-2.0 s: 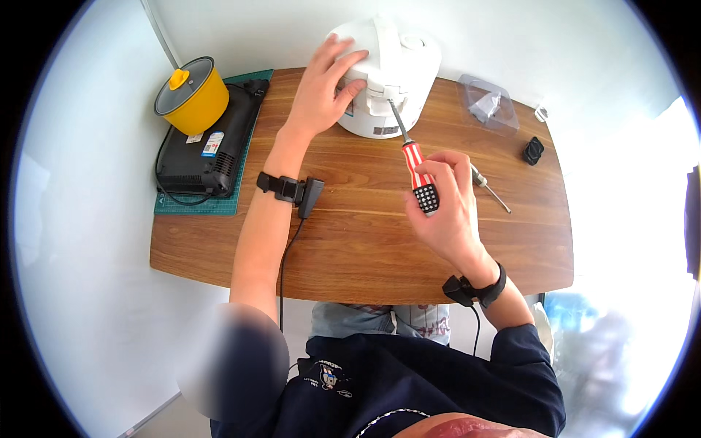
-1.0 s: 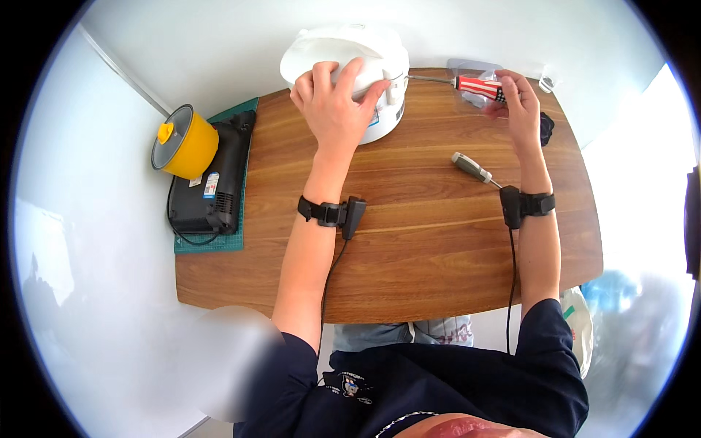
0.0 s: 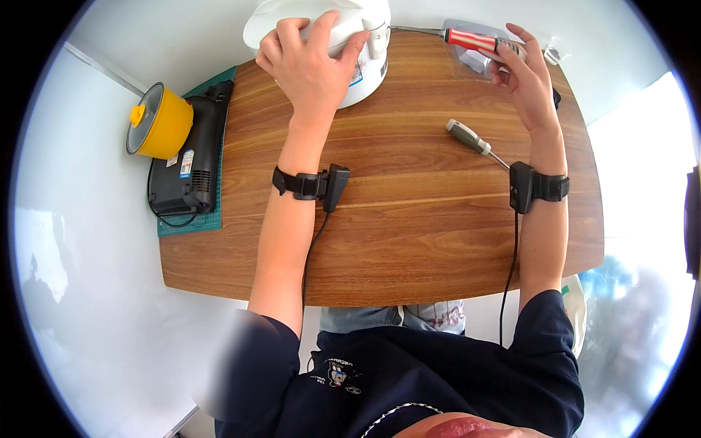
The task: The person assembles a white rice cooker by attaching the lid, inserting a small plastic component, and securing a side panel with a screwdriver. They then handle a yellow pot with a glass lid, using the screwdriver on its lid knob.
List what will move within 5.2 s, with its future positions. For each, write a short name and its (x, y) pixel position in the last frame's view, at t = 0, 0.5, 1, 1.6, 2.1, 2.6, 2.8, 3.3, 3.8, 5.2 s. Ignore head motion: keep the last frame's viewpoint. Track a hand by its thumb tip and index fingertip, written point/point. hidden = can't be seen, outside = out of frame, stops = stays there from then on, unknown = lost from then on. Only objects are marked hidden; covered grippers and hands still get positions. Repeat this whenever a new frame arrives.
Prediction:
white rice cooker: (326, 44) (327, 44) (325, 45) (324, 46) (324, 46) (321, 48) (319, 48) (310, 48) (308, 49) (306, 53)
stars-and-stripes handled screwdriver: (462, 38) (460, 40) (457, 41) (455, 38) (453, 36) (447, 48) (440, 52) (421, 60) (421, 63) (411, 73)
left hand: (366, 36)/(339, 20) (359, 39)/(334, 17) (360, 35)/(335, 17) (351, 37)/(330, 18) (351, 38)/(332, 18) (334, 32)/(322, 23) (311, 27)/(310, 27) (295, 30)/(300, 24) (290, 32)/(299, 25) (282, 34)/(293, 27)
right hand: (514, 36)/(502, 29) (500, 41)/(496, 33) (502, 40)/(495, 31) (496, 43)/(494, 31) (491, 37)/(492, 24) (466, 70)/(469, 41) (455, 63)/(460, 47) (429, 81)/(447, 48) (443, 63)/(438, 77) (419, 85)/(422, 59)

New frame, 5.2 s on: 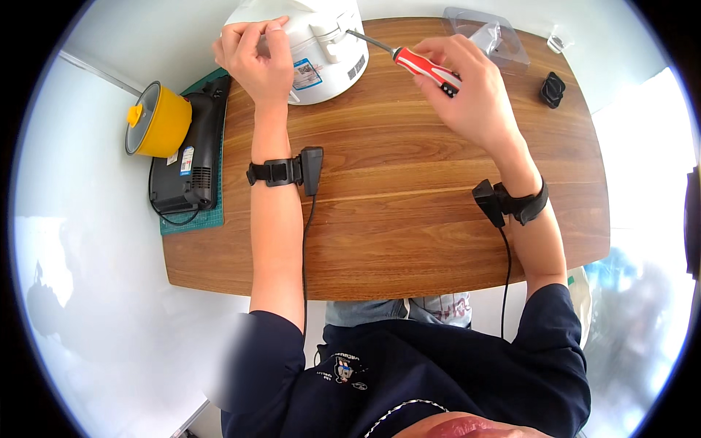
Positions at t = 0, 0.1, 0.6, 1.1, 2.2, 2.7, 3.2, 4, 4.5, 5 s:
white rice cooker: (302, 44) (303, 44) (302, 45) (302, 48) (335, 28) (399, 12) (424, 10) (436, 12) stops
stars-and-stripes handled screwdriver: (412, 61) (408, 65) (408, 63) (407, 65) (499, 29) (569, 41) (580, 47) (407, 76) (397, 101) (400, 100)
left hand: (276, 27)/(288, 19) (275, 28)/(288, 21) (273, 28)/(287, 21) (274, 30)/(289, 23) (274, 46)/(276, 34) (417, 53)/(336, 22) (442, 57)/(365, 19) (373, 55)/(329, 40) (175, 82)/(143, 79) (178, 91)/(159, 88)
right hand: (420, 73)/(422, 46) (413, 76)/(414, 55) (415, 73)/(415, 49) (407, 64)/(404, 64) (509, 19)/(490, 22) (577, 35)/(561, 25) (587, 39)/(572, 29) (402, 73)/(393, 65) (394, 99)/(388, 94) (398, 99)/(393, 94)

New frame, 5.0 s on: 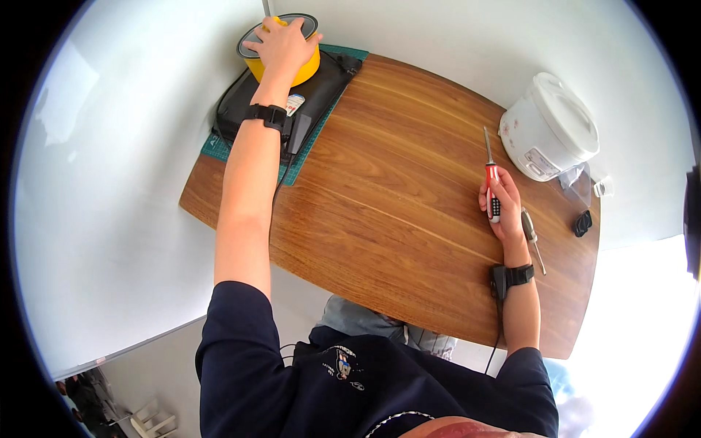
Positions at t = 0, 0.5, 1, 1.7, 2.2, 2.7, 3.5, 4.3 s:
stars-and-stripes handled screwdriver: (492, 178) (490, 179) (493, 177) (492, 176) (494, 177) (499, 178) (468, 181) (473, 176)
yellow pot: (284, 59) (328, 65) (437, 130) (491, 134) stops
glass lid with yellow knob: (278, 35) (315, 37) (428, 91) (466, 99) (495, 118) (460, 159) (432, 132) (440, 139)
left hand: (317, 37)/(300, 19) (353, 43)/(341, 21) (448, 119)/(460, 93) (468, 86)/(472, 75) (481, 100)/(488, 83) (453, 152)/(471, 129) (423, 135)/(432, 109) (429, 125)/(439, 113)
right hand: (493, 178)/(488, 170) (491, 178)/(485, 169) (494, 176)/(488, 167) (493, 174)/(487, 166) (495, 175)/(489, 166) (501, 174)/(493, 163) (473, 191)/(472, 175) (484, 183)/(484, 170)

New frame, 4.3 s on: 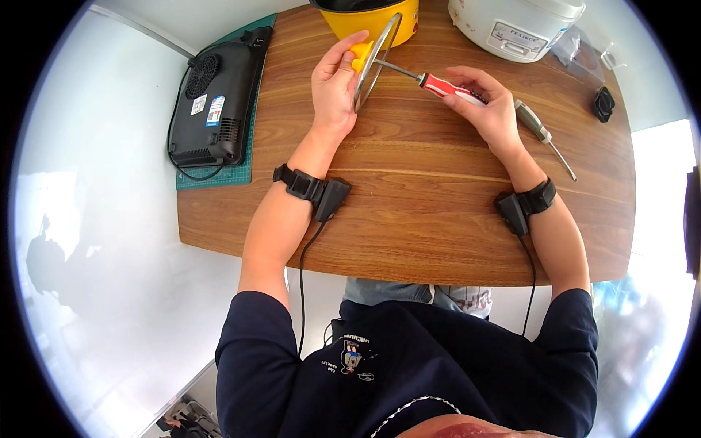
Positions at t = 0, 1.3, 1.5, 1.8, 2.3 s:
glass lid with yellow knob: (375, 61) (360, 62) stops
left hand: (351, 53)/(359, 34) (339, 46)/(363, 23) stops
right hand: (453, 88)/(447, 73) (449, 99)/(448, 68) (482, 74)/(450, 65) (463, 79)/(439, 86) (457, 84)/(447, 79)

